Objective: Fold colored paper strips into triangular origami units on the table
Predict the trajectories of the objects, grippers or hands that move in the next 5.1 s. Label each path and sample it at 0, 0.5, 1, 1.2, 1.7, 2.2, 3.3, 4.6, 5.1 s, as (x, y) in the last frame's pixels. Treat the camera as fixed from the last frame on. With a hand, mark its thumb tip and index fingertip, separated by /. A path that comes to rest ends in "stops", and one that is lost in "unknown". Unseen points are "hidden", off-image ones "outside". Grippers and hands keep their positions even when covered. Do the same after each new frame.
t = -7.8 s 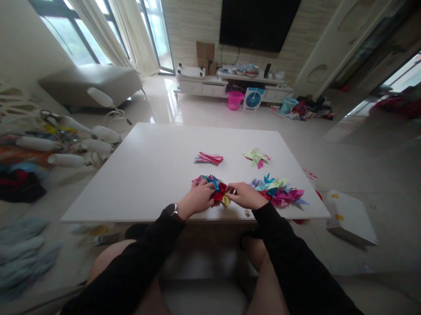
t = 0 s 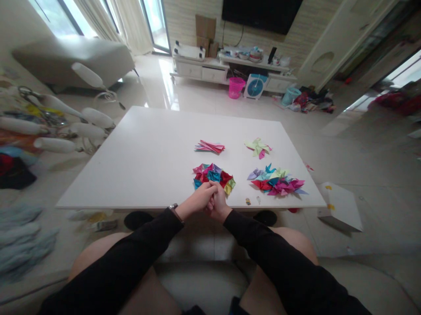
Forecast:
pile of shiny multicolored origami pieces: (213, 177) (213, 177) (211, 181) (208, 179) (186, 172) (149, 159) (112, 156) (112, 156) (87, 153)
left hand: (216, 190)/(215, 198) (219, 183)/(221, 186) (237, 210)/(242, 207) (232, 219)/(238, 216) (208, 203)/(215, 200) (175, 168)/(181, 165) (167, 155)/(169, 153) (171, 158)/(173, 157) (159, 149)/(161, 149)

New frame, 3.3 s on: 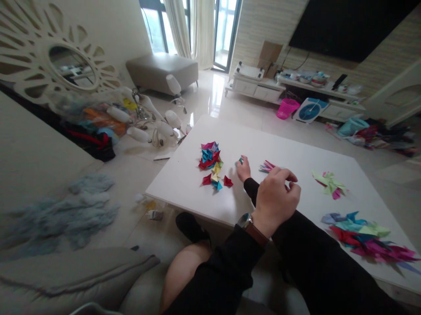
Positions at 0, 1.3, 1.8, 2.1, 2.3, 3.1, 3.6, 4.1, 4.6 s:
pile of shiny multicolored origami pieces: (212, 163) (212, 163) (206, 161) (203, 166) stops
stack of pink and blue paper airplanes: (268, 167) (268, 167) (268, 167) (268, 167) (273, 169) (230, 143) (213, 153) stops
light blue and green paper airplanes: hidden hidden hidden hidden hidden hidden hidden (257, 164) (204, 157)
left hand: (292, 184)/(298, 184) (297, 189)/(305, 190) (284, 176)/(291, 177) (288, 181)/(294, 181) (302, 191)/(309, 192) (304, 189)/(311, 184) (302, 189)/(308, 182) (305, 190)/(311, 185) (292, 178)/(298, 170)

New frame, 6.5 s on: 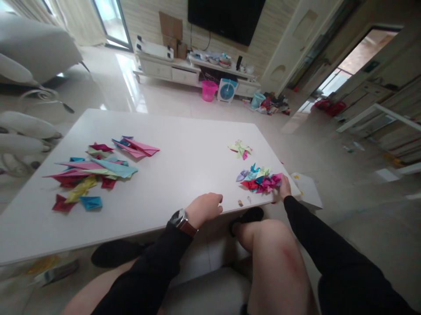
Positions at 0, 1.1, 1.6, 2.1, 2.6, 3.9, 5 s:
pile of multicolored paper cranes: (261, 180) (159, 167) (124, 174) (130, 173) stops
light green and pink origami bunch: (240, 149) (240, 149) (240, 149) (240, 149) (240, 149) (219, 144) (137, 150)
left hand: (218, 207)/(220, 205) (187, 187)/(189, 185) (172, 172)/(175, 172) (178, 171)/(181, 172) (169, 163)/(172, 166) (197, 167)/(199, 168) (175, 162)/(179, 163)
right hand: (282, 175)/(277, 176) (173, 153)/(175, 151) (143, 154)/(147, 148) (196, 139)/(196, 140) (128, 144)/(127, 138) (218, 151)/(219, 147) (148, 148)/(147, 145)

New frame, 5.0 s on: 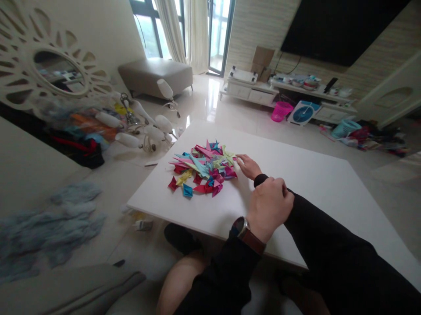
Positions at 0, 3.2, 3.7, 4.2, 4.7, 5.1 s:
right hand: (237, 161)/(234, 157) (256, 208)/(245, 191) (217, 167)/(213, 164) (231, 170)/(230, 160) (230, 183)/(232, 169) (217, 177)/(218, 163)

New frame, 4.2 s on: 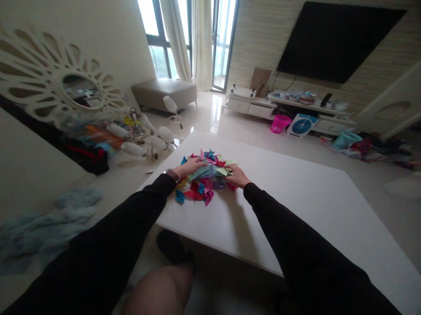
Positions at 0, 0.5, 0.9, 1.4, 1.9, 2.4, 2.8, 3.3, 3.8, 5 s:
teal paper airplane: (201, 173) (204, 175) (200, 174) (202, 175) (211, 158) (280, 189) (292, 195) (300, 196) (304, 196) (300, 200)
left hand: (207, 165)/(205, 162) (197, 173)/(200, 166) (193, 176)/(196, 167) (192, 183)/(195, 175) (219, 170)/(212, 170) (298, 207)/(282, 204) (298, 211)/(287, 209) (276, 204)/(267, 196) (278, 201)/(266, 198) (277, 202)/(268, 202)
right hand: (223, 177)/(222, 168) (222, 190)/(225, 176) (210, 183)/(211, 170) (231, 189)/(231, 178) (283, 212)/(281, 200) (296, 209)/(291, 212) (293, 204)/(289, 203) (307, 204)/(306, 206) (314, 205)/(313, 208) (310, 205)/(308, 203)

